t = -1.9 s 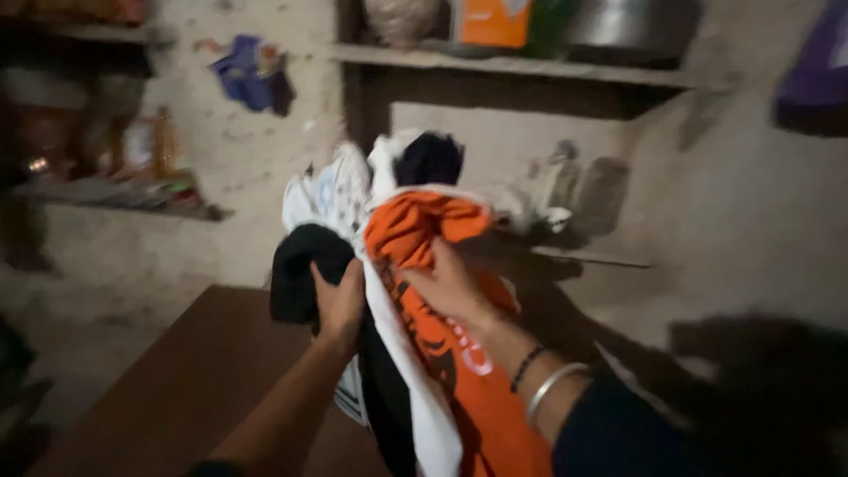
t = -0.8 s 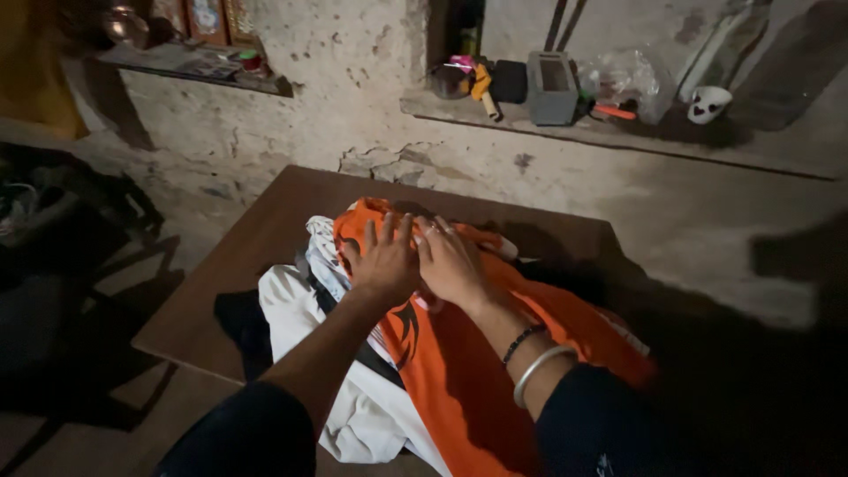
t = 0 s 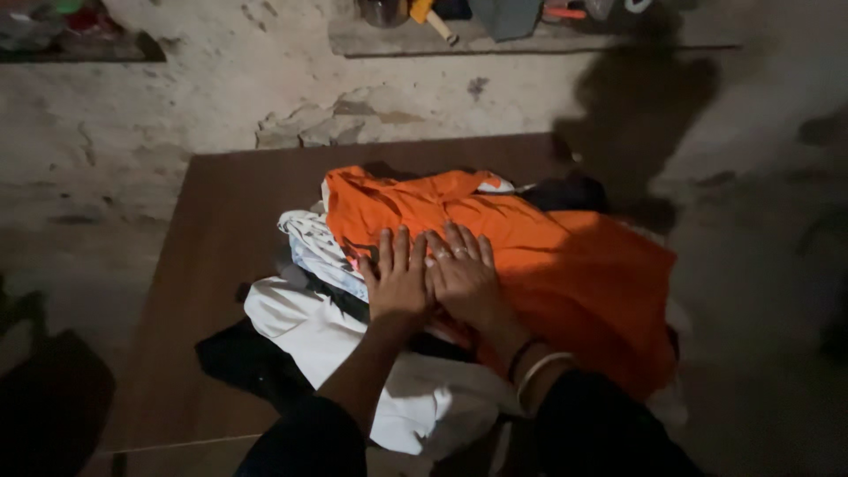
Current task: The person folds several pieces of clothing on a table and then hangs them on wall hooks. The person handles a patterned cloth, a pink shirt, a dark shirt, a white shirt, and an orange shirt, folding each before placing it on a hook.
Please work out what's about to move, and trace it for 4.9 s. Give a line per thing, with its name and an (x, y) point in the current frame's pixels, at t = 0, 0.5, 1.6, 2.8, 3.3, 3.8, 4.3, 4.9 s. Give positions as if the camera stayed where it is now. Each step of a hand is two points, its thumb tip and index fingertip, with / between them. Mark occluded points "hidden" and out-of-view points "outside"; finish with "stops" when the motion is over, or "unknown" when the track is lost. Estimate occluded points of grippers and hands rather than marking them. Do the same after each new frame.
orange shirt: (537, 272) (537, 272) (504, 279) (452, 270) (473, 281) (500, 288) (524, 293) (616, 316)
left hand: (431, 269)/(419, 235) (436, 289)/(422, 251) (398, 231)/(373, 208) (392, 218)/(401, 205) (427, 220)/(428, 193) (476, 161)/(491, 170) (506, 187)/(504, 155) (753, 119)/(738, 152)
right hand: (433, 263)/(433, 232) (434, 279)/(436, 247) (421, 266)/(437, 264) (437, 140)/(432, 159) (500, 174)/(498, 181) (485, 188)/(488, 182) (567, 182)/(569, 191) (781, 205)/(784, 166)

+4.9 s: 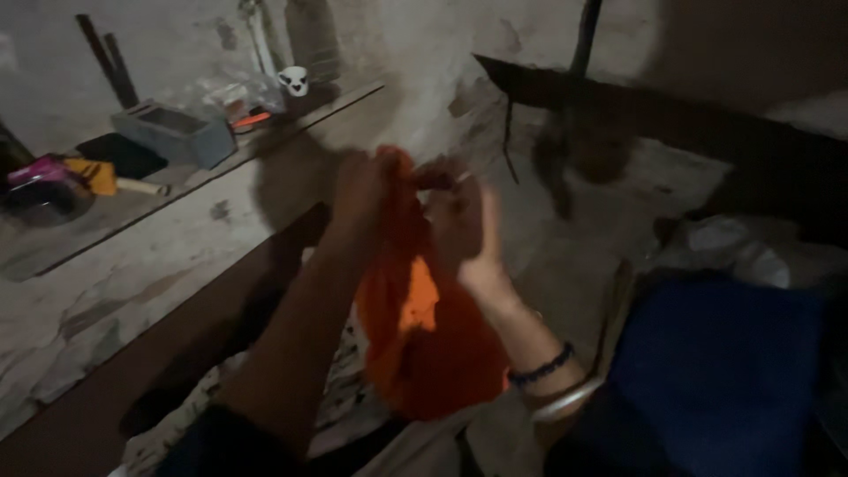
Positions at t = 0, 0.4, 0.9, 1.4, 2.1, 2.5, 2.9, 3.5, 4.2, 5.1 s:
orange shirt: (424, 311) (501, 244) (599, 161) (667, 123) (710, 92) (732, 42) (771, 4) outside outside outside
left hand: (394, 151)/(403, 170) (508, 75)/(522, 101) (615, 36)/(622, 54) (671, 30)/(654, 52) outside/(738, 2) outside outside outside outside outside
right hand: (437, 192)/(422, 172) (530, 104)/(507, 110) (647, 32)/(650, 59) (708, 31)/(710, 49) outside outside outside outside outside outside

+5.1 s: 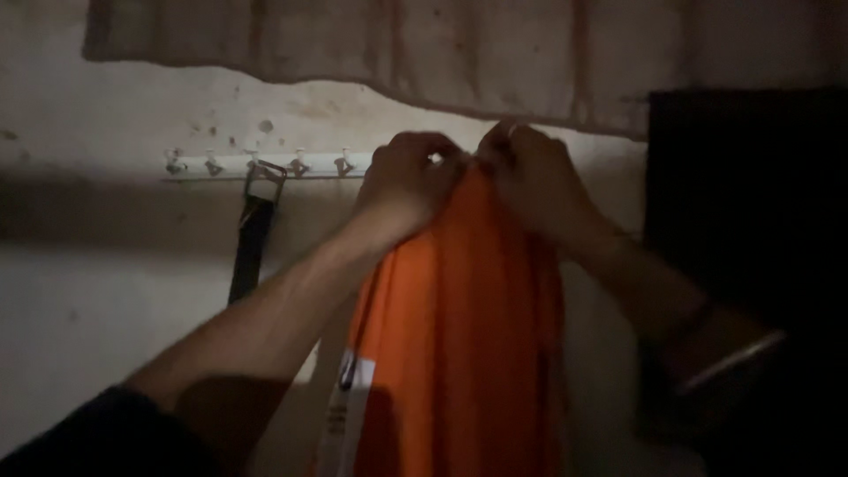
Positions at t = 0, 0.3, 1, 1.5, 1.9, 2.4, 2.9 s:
orange shirt: (450, 338) (485, 318) (441, 323) (412, 326) (398, 337) (401, 372) outside
left hand: (460, 159)/(457, 160) (487, 132)/(480, 122) (426, 146)/(423, 133) (393, 151)/(385, 151) (383, 237)/(383, 233) (382, 268)/(364, 236) outside/(312, 458)
right hand: (491, 152)/(488, 153) (508, 130)/(516, 122) (452, 142)/(457, 135) (418, 167)/(424, 160) (415, 208)/(417, 200) (420, 242)/(423, 213) outside/(402, 445)

